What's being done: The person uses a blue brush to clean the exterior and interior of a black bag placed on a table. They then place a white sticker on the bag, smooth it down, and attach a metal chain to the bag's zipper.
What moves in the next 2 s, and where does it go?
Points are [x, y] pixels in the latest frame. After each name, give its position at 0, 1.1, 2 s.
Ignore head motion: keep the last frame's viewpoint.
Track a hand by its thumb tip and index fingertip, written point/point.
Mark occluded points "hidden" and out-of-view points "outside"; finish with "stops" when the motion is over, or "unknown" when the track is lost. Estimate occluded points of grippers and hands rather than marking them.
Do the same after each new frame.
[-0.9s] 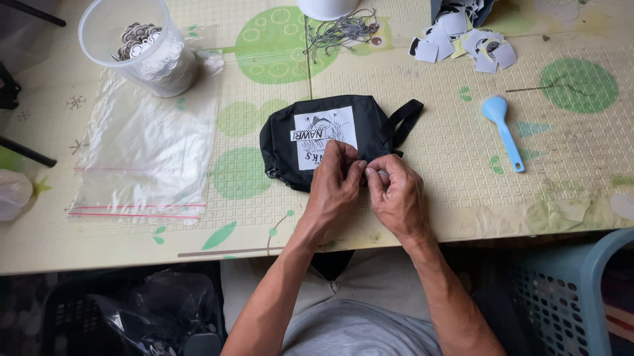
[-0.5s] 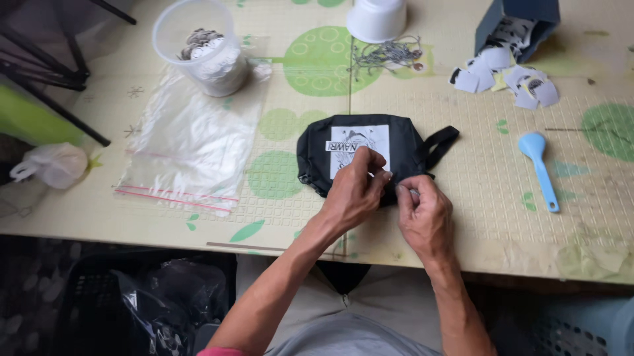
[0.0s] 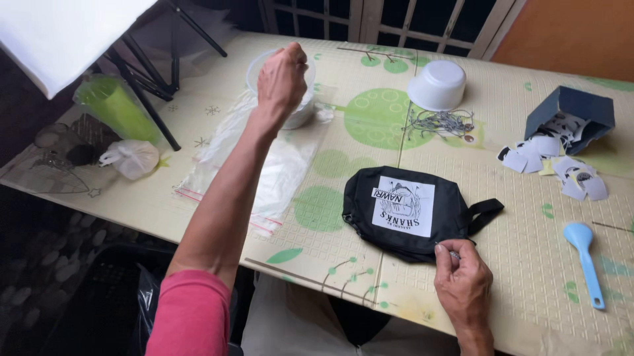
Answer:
black-and-white skull paper tag: hidden [289, 78] [452, 227]
left hand: [303, 64]/[302, 65] [286, 80]/[273, 70] [443, 234]/[450, 229]
right hand: [441, 249]/[442, 250] [444, 250]/[446, 252] [460, 248]/[457, 250]

